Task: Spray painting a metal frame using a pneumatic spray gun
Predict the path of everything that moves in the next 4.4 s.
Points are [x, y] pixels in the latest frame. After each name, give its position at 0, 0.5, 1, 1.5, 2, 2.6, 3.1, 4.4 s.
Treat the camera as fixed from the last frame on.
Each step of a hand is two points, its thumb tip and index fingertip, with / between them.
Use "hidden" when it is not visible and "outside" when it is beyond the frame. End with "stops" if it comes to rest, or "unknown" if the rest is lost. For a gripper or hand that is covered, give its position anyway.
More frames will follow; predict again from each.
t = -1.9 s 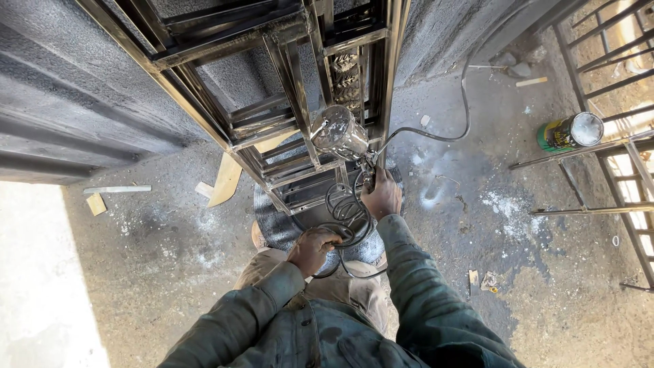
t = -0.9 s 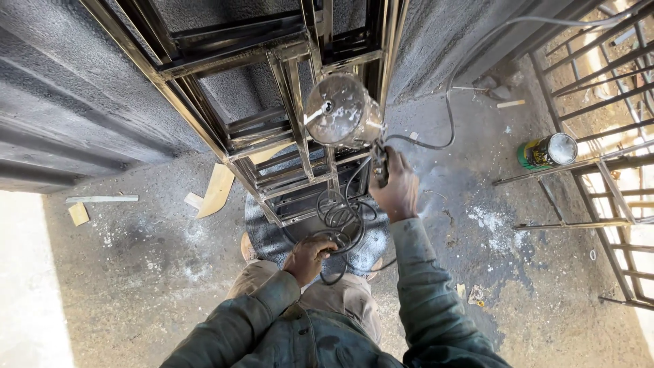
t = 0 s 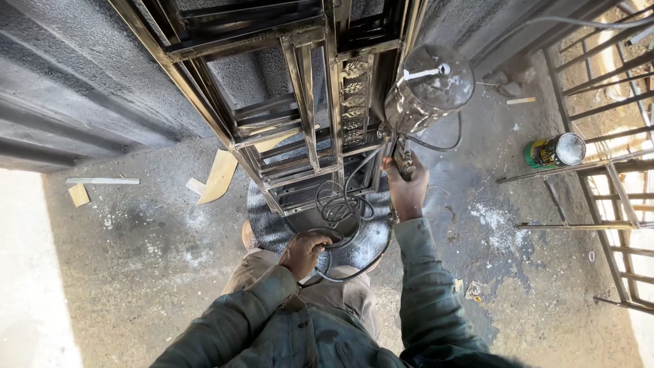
metal spray gun with paint cup: [417, 105] [458, 80] [412, 129] [416, 100] [429, 88] [403, 127] [397, 136] [432, 152]
coiled black air hose: [337, 220] [343, 223] [345, 230] [353, 223] [352, 222] [353, 217] [348, 218] [353, 226]
left hand: [322, 243]/[331, 241] [321, 243]/[330, 241] [325, 248]/[332, 248] [327, 247]/[336, 244] [327, 242]/[335, 239] [326, 236]/[334, 232] [328, 235]/[330, 228] [349, 248]/[351, 242]
right hand: [385, 160]/[390, 149] [404, 140]/[406, 134] [387, 174]/[386, 174] [389, 149]/[385, 150] [397, 135]/[399, 126] [386, 163]/[385, 167] [378, 178]/[376, 175] [397, 186]/[398, 186]

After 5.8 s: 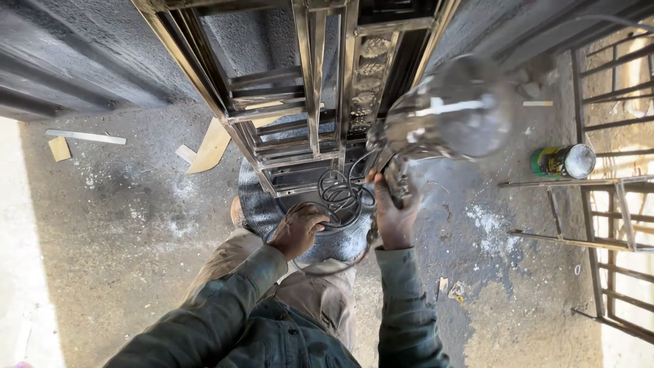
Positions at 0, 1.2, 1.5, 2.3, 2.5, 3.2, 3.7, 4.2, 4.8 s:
metal spray gun with paint cup: [424, 125] [376, 104] [367, 121] [348, 140] [357, 120] [389, 112] [357, 159] [357, 164] [371, 166]
coiled black air hose: [337, 202] [317, 195] [317, 198] [308, 202] [312, 199] [312, 197] [318, 211] stops
left hand: [325, 223]/[327, 220] [303, 215]/[308, 209] [303, 218]/[307, 212] [297, 220]/[301, 215] [298, 219]/[302, 214] [297, 219]/[301, 214] [307, 233]/[308, 229] [312, 232]/[314, 228] [312, 230]/[315, 226]
right hand: [378, 178]/[384, 165] [343, 161]/[343, 163] [340, 169]/[340, 167] [331, 188]/[332, 186] [331, 173]/[332, 169] [342, 169]/[345, 152] [333, 197]/[334, 194] [335, 202]/[335, 201] [344, 209]/[344, 208]

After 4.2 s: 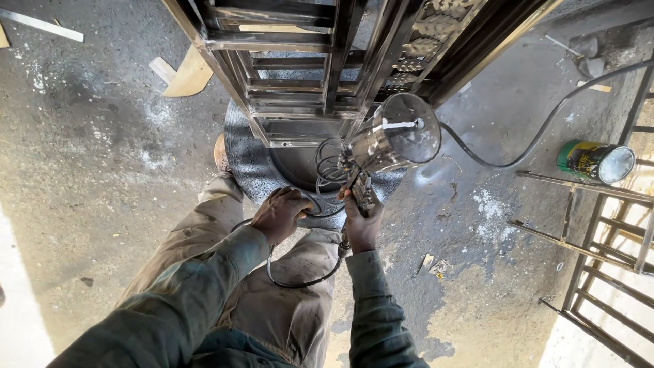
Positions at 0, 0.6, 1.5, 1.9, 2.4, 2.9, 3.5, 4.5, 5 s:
metal spray gun with paint cup: [384, 145] [402, 152] [420, 162] [382, 173] [318, 136] [308, 127] [386, 109] [406, 92] [415, 129]
coiled black air hose: [323, 194] [326, 189] [330, 190] [318, 194] [308, 204] [310, 202] [324, 191] [325, 187] [321, 186]
right hand: [344, 190]/[344, 188] [355, 200]/[355, 199] [368, 193]/[384, 198] [355, 206]/[361, 203] [331, 193]/[345, 167] [329, 187]/[344, 159] [348, 171]/[358, 159] [355, 156]/[355, 151] [358, 180]/[360, 174]

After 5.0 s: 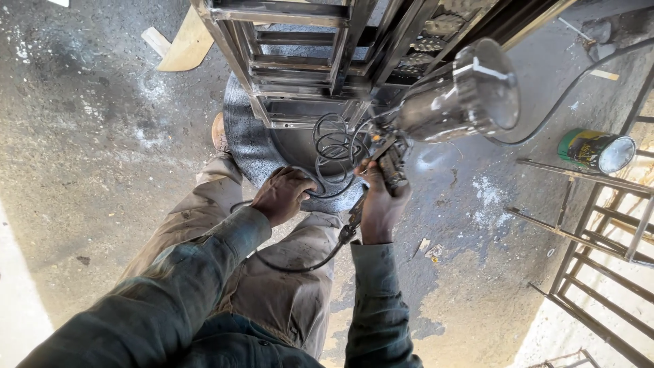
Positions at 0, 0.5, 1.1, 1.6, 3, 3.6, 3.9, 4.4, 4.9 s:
metal spray gun with paint cup: [434, 112] [439, 136] [390, 142] [453, 163] [441, 152] [408, 154] [411, 150] [455, 180] [399, 171]
coiled black air hose: [329, 169] [323, 166] [315, 176] [346, 182] [395, 205] [377, 217] [374, 219] [377, 228] [361, 224]
left hand: [311, 195]/[316, 189] [295, 192]/[302, 186] [299, 200]/[303, 195] [330, 206]/[333, 202] [395, 217]/[397, 214] [381, 231]/[385, 227] [374, 233]/[379, 227] [373, 252]/[374, 248] [365, 237]/[367, 234]
right hand: [371, 164]/[373, 158] [362, 177]/[366, 171] [342, 188]/[345, 184] [389, 184]/[391, 183] [423, 183]/[417, 181] [397, 184]/[395, 179] [397, 185]/[396, 182] [410, 190]/[412, 192] [386, 200]/[388, 201]

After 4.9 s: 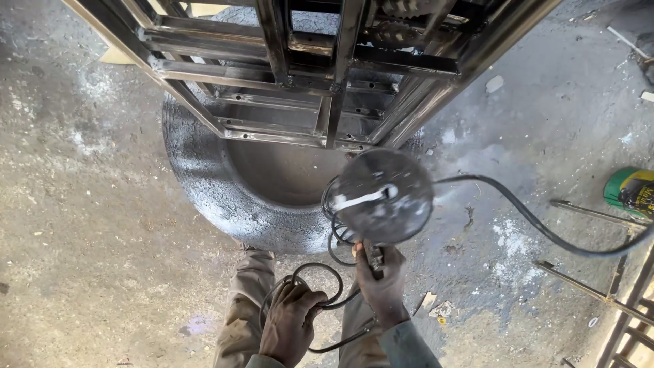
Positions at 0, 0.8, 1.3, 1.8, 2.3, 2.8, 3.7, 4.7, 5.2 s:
metal spray gun with paint cup: [380, 204] [334, 209] [333, 187] [325, 184] [331, 176] [369, 236] [341, 185] [362, 227] [363, 204]
coiled black air hose: [319, 281] [333, 286] [336, 285] [337, 285] [342, 284] [342, 283] [343, 282] [364, 292] [358, 288]
left hand: [322, 303]/[327, 299] [333, 312]/[343, 304] [340, 313]/[348, 307] [337, 315]/[346, 305] [339, 312]/[350, 307] [340, 309]/[350, 296] [345, 309]/[354, 301] [352, 320]/[366, 310] [355, 318]/[366, 308]
right hand: [357, 249]/[361, 250] [362, 247]/[394, 221] [362, 244]/[377, 212] [356, 241]/[366, 209] [363, 241]/[392, 198] [398, 259]/[439, 227] [367, 243]/[380, 210] [378, 255]/[413, 225] [405, 260]/[415, 220]

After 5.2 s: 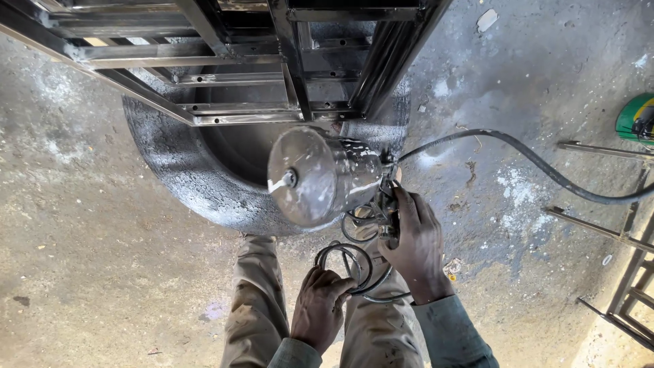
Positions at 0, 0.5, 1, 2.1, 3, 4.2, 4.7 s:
metal spray gun with paint cup: [339, 179] [361, 226] [342, 163] [294, 158] [299, 174] [288, 168] [291, 182]
coiled black air hose: [347, 266] [520, 148] [352, 264] [340, 264] [353, 262] [356, 257] [368, 253]
left hand: [347, 296]/[357, 285] [343, 292]/[355, 282] [351, 298]/[361, 285] [339, 292]/[353, 281] [352, 294]/[363, 282] [356, 290]/[367, 280] [366, 288]/[378, 276]
right hand: [392, 232]/[395, 189] [431, 198]/[449, 184] [384, 220]/[392, 182] [347, 209]/[348, 172] [358, 218]/[358, 176] [367, 201]/[363, 151] [370, 197]/[369, 137]

